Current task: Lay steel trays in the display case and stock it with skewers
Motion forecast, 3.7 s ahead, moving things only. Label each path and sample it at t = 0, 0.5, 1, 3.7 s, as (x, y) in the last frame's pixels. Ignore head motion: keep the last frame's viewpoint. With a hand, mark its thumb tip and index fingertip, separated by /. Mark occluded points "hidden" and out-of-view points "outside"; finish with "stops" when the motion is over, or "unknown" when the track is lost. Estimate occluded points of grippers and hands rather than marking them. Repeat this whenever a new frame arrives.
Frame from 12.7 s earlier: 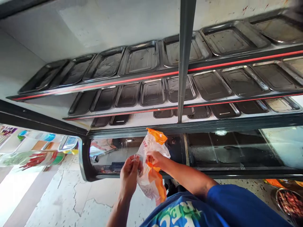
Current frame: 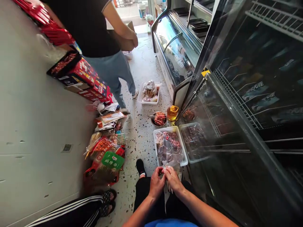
clear plastic bag of skewers: (171, 172) (104, 147) (49, 97) outside
left hand: (167, 172)/(166, 171) (97, 153)/(98, 161) (5, 75)/(45, 87) outside
right hand: (164, 169)/(161, 173) (96, 153)/(98, 156) (80, 89)/(84, 90) outside

